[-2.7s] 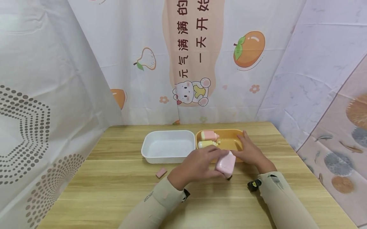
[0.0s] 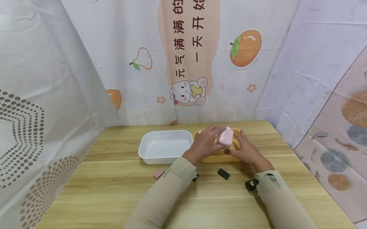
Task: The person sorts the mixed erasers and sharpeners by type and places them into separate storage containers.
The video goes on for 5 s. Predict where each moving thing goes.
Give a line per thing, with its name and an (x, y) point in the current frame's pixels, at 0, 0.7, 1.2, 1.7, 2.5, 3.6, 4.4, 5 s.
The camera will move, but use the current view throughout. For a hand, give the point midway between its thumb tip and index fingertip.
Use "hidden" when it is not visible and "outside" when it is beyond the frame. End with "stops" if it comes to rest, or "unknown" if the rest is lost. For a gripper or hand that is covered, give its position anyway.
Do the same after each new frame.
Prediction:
left hand: (227, 138) (224, 138) (225, 140) (226, 139) (229, 141) (223, 146) (211, 137) (181, 135)

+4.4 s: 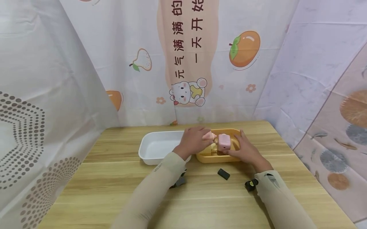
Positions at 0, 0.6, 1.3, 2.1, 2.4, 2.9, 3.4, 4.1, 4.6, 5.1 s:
left hand: (211, 137) (181, 135) (153, 143) (153, 145) stops

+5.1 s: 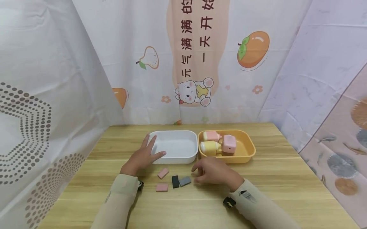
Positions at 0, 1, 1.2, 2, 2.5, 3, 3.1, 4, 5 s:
gray eraser: (185, 181) (185, 181) (184, 181) (185, 179) (183, 176) (180, 166) (180, 164) (178, 151) (177, 146)
right hand: (192, 179) (187, 183) (187, 183) (188, 183) (186, 178) (183, 168) (183, 166) (181, 152) (178, 147)

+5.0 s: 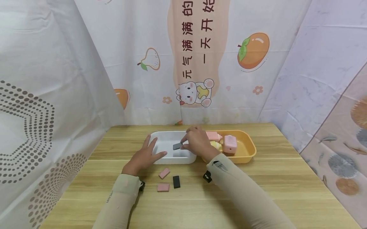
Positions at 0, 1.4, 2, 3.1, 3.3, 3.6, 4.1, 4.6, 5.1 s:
gray eraser: (178, 146) (182, 154) stops
right hand: (179, 147) (179, 154) (179, 153) (178, 164) (178, 166) (178, 168) (178, 171) (178, 178) (176, 184)

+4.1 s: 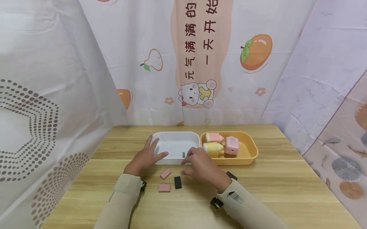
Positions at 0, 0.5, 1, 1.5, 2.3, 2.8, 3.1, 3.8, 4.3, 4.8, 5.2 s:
black eraser: (178, 183) (178, 183) (178, 183) (178, 183) (178, 183) (178, 182) (179, 180) (177, 177) (177, 177) (177, 175) (178, 172)
right hand: (180, 172) (179, 179) (178, 184) (178, 186) (178, 187) (178, 185) (178, 183) (177, 180) (177, 178) (177, 176) (178, 174)

